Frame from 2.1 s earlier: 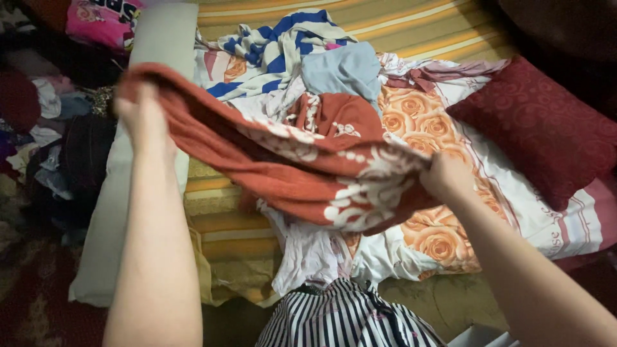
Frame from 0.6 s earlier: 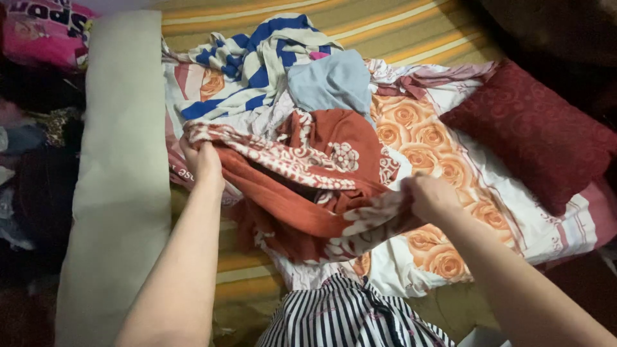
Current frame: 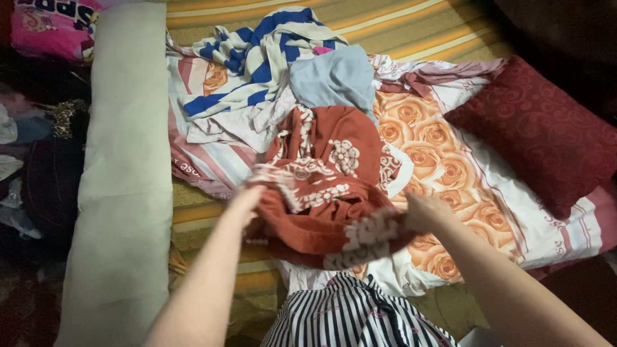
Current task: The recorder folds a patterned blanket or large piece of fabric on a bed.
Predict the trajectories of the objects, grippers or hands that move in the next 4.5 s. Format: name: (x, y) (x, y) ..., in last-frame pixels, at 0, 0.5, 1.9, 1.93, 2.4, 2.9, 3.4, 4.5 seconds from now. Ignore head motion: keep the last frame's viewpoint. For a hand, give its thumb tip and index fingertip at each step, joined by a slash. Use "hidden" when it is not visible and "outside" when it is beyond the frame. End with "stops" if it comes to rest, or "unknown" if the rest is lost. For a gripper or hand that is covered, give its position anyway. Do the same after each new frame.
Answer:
rust-red blanket with white patterns: (326, 193) (326, 180) (405, 132) (405, 134) (414, 52) (391, 27) (353, 147) (333, 215)
left hand: (266, 187)/(263, 182) (362, 167)/(349, 168) (378, 46)/(402, 64) (384, 46)/(402, 59) outside outside (358, 139)/(361, 102) (183, 194)/(176, 176)
right hand: (406, 233)/(410, 205) (355, 195)/(361, 182) (404, 195)/(401, 181) (404, 191)/(403, 178) (429, 48)/(431, 34) outside (399, 141)/(405, 130) (482, 271)/(483, 254)

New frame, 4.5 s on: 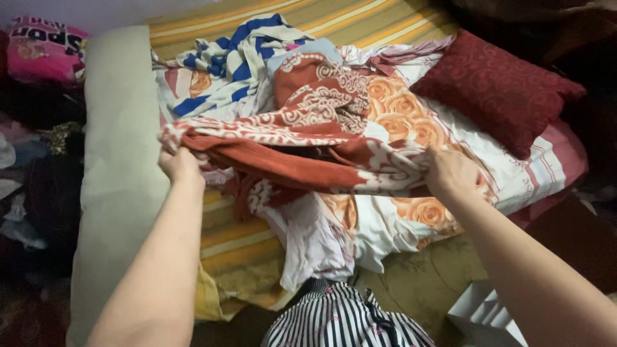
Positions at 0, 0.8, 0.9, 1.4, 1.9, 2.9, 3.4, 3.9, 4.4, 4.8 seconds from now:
rust-red blanket with white patterns: (308, 145) (286, 246) (281, 251) (272, 251) (267, 244) (245, 218) (256, 238) (289, 230) (302, 219) (298, 196)
left hand: (185, 148)/(179, 135) (104, 279)/(103, 278) (123, 275)/(116, 272) (165, 286)/(178, 279) (226, 285)/(225, 263) (281, 277)/(280, 254) (297, 341)/(309, 325) (317, 305)/(326, 295) (325, 194)/(337, 200) (313, 195)/(317, 194)
right hand: (429, 168)/(428, 156) (449, 256)/(460, 242) (445, 255)/(454, 241) (420, 289)/(439, 270) (373, 299)/(374, 276) (292, 267)/(293, 264) (314, 253)/(326, 261) (341, 214)/(334, 212) (342, 230)/(339, 211) (324, 228)/(332, 218)

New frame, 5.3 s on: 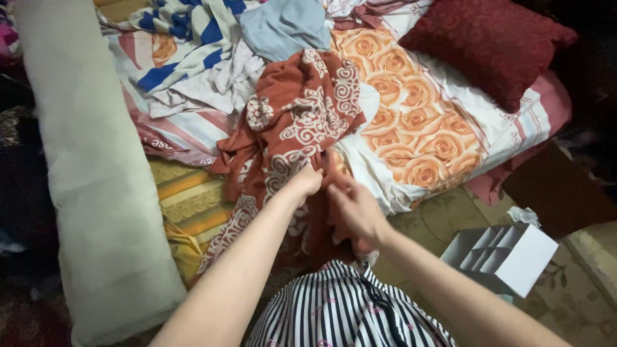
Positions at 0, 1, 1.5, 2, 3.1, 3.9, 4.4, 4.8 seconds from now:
rust-red blanket with white patterns: (294, 154) (295, 166) (316, 153) (317, 151) (320, 152) (325, 161) (324, 150) (325, 144)
left hand: (324, 172)/(317, 168) (379, 222)/(381, 189) (334, 126)/(329, 137) (338, 148)/(332, 160) (391, 146)/(396, 119) (294, 152)/(270, 139) (317, 168)/(287, 146) (335, 174)/(310, 156)
right hand: (332, 190)/(325, 183) (350, 168)/(335, 159) (339, 143)/(339, 138) (333, 174)/(328, 169) (384, 101)/(367, 119) (388, 125)/(380, 129) (393, 129)/(386, 129) (396, 134)/(387, 135)

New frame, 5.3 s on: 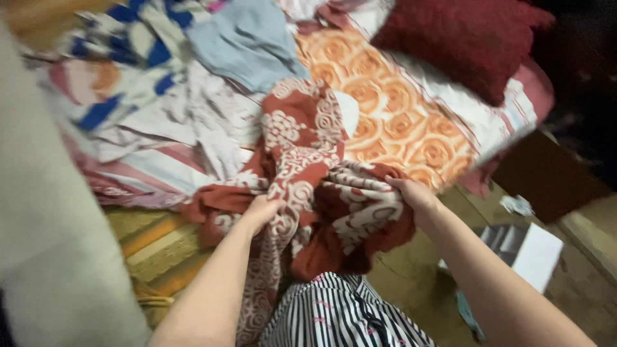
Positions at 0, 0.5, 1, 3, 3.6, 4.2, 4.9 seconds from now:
rust-red blanket with white patterns: (308, 198) (310, 223) (307, 233) outside (311, 179) (305, 237) (321, 290)
left hand: (283, 208)/(281, 212) (251, 253)/(224, 231) (233, 270)/(217, 247) unknown
right hand: (388, 173)/(381, 172) (400, 195)/(402, 186) (414, 223)/(417, 220) unknown

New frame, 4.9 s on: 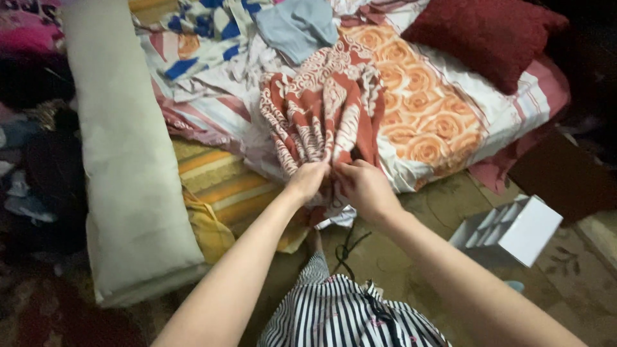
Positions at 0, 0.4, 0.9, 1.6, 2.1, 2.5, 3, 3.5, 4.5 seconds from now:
rust-red blanket with white patterns: (323, 125) (322, 134) (319, 133) (303, 126) (299, 123) (301, 125) (307, 127) (318, 147) (312, 161)
left hand: (322, 170)/(330, 172) (335, 192)/(334, 194) (325, 174)/(332, 179) (323, 178)/(310, 187) (320, 186)/(307, 198) (327, 184)/(311, 199) (311, 156)/(308, 166) (252, 167)/(246, 162) (239, 153)/(238, 156)
right hand: (342, 183)/(340, 170) (340, 232)/(329, 210) (340, 199)/(349, 210) (336, 171)/(348, 171) (338, 188)/(331, 183) (340, 168)/(338, 179) (335, 155)/(332, 164) (392, 163)/(383, 164) (399, 177)/(397, 178)

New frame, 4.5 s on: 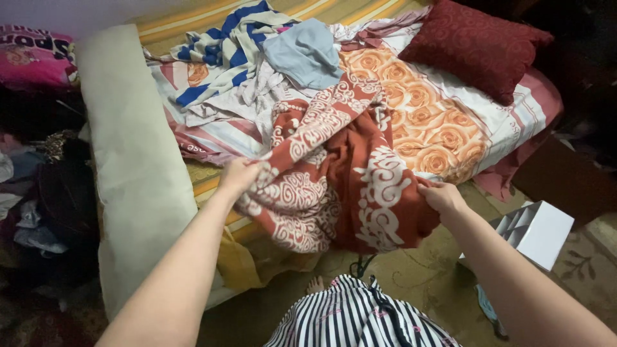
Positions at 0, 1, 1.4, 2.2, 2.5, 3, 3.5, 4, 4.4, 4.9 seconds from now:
rust-red blanket with white patterns: (333, 173) (330, 177) (331, 170) outside outside outside (352, 56) (348, 132) (353, 158) (349, 165)
left hand: (264, 169)/(262, 172) (251, 197)/(247, 196) (258, 181)/(263, 190) outside outside (335, 13)/(335, 11) (307, 85)/(306, 91) (195, 154)/(193, 157) (137, 183)/(129, 184) (205, 206)/(192, 219)
right hand: (417, 185)/(414, 186) (409, 190)/(413, 204) (399, 191)/(403, 196) outside unknown

